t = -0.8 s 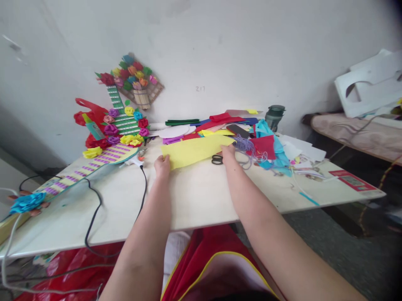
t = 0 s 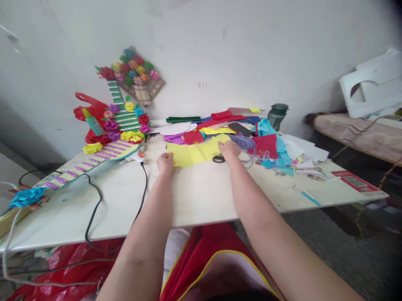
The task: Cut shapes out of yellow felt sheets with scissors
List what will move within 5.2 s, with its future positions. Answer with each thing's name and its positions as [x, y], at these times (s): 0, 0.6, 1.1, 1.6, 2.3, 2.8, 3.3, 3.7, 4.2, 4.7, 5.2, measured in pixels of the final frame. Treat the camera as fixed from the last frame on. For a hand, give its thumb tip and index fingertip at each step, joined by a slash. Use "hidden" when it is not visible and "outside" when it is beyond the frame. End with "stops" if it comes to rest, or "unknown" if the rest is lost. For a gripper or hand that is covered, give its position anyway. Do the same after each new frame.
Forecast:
left hand: [171, 154]/[171, 159] [169, 154]/[169, 158] [166, 153]/[166, 157] [167, 157]/[164, 155] [190, 160]/[186, 155] [192, 160]/[186, 155] unknown
right hand: [219, 142]/[222, 147] [186, 163]/[185, 156] [184, 165]/[185, 157] [188, 158]/[190, 154] [193, 160]/[194, 153] [193, 159]/[195, 153] [202, 149]/[200, 148] [219, 145]/[218, 146] [224, 156]/[223, 153] [222, 158]/[221, 148] [225, 156]/[225, 150]

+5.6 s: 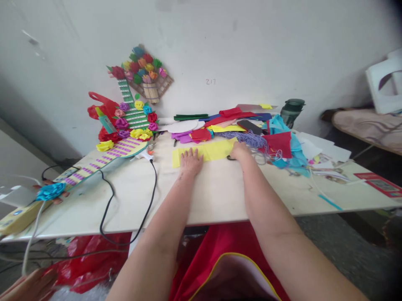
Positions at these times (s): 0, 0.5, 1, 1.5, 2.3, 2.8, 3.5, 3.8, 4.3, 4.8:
yellow felt sheet: [205, 151] [205, 151] [206, 151] [214, 147] stops
black-handled scissors: [232, 157] [239, 149] [237, 122] [191, 150] [191, 151] [194, 147] [197, 146] [191, 151] [190, 150] [196, 150]
left hand: [202, 155]/[196, 149] [203, 156]/[196, 151] [201, 153]/[195, 149] [181, 136]/[192, 138] [185, 136]/[193, 143] [169, 142]/[180, 144] [182, 139]/[188, 147] [189, 141]/[189, 149] [185, 141]/[185, 149] [189, 141]/[189, 147]
right hand: [231, 154]/[235, 146] [243, 142]/[240, 140] [245, 130]/[243, 115] [197, 149]/[189, 143] [190, 155]/[192, 157] [196, 150]/[192, 151] [199, 151]/[198, 141] [198, 152]/[194, 146] [201, 145]/[197, 143] [199, 148]/[196, 149]

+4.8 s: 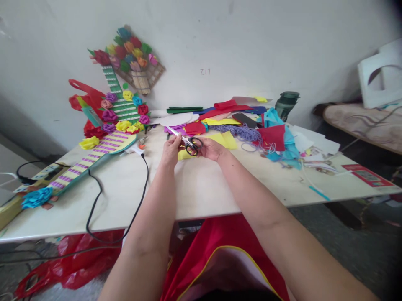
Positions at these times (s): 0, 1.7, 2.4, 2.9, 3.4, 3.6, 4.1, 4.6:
yellow felt sheet: [212, 140] [195, 147] [196, 146] [197, 147] [198, 147] [199, 147] [199, 145] [196, 139]
black-handled scissors: [187, 141] [203, 140] [206, 142] [202, 141] [203, 143] [204, 143] [204, 141] [205, 138]
left hand: [182, 134]/[182, 141] [172, 150]/[171, 148] [174, 147]/[174, 147] unknown
right hand: [193, 142]/[189, 143] [203, 145]/[202, 143] [206, 145]/[205, 147] [200, 143]/[199, 143] [201, 144]/[201, 145] [201, 144]/[201, 145] [202, 143]/[201, 143] [200, 139]/[202, 137]

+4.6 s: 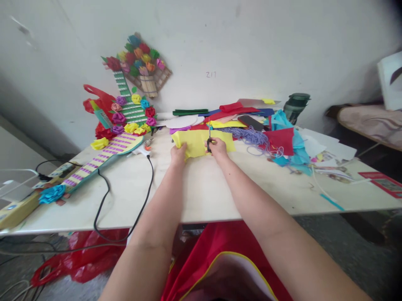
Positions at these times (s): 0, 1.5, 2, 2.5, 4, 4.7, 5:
yellow felt sheet: [200, 142] [183, 143] stops
black-handled scissors: [209, 140] [196, 153] stops
left hand: [186, 143]/[186, 143] [172, 140]/[169, 137] [173, 140]/[171, 137] stops
right hand: [204, 141]/[206, 139] [195, 154]/[195, 160] [194, 152]/[194, 159] [194, 152]/[194, 159] [194, 154]/[194, 159] stops

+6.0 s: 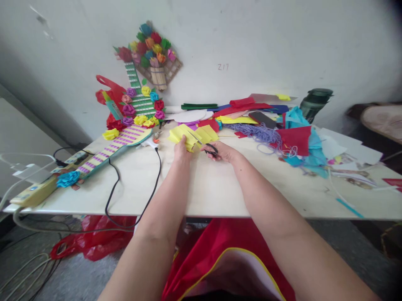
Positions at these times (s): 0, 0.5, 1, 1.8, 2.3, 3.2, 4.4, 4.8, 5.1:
right hand: [203, 146]/[201, 152] [200, 148]/[204, 153] [202, 144]/[202, 152] [201, 148]/[206, 152] [202, 144]/[203, 152] [202, 142]/[203, 150] [202, 144]/[203, 151] [201, 147]/[205, 146] [201, 149]/[203, 137]

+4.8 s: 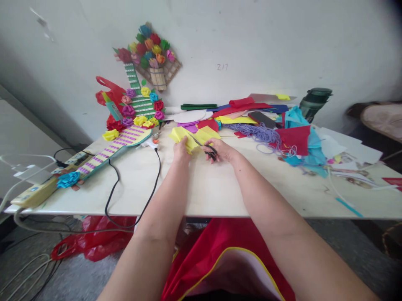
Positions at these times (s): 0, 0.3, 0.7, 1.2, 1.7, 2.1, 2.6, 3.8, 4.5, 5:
right hand: [200, 147]/[204, 146] [201, 149]/[202, 137] [202, 145]/[201, 149] [200, 144]/[202, 150] [200, 143]/[202, 150] [198, 145]/[203, 150] [200, 142]/[202, 148] [200, 141]/[206, 149] stops

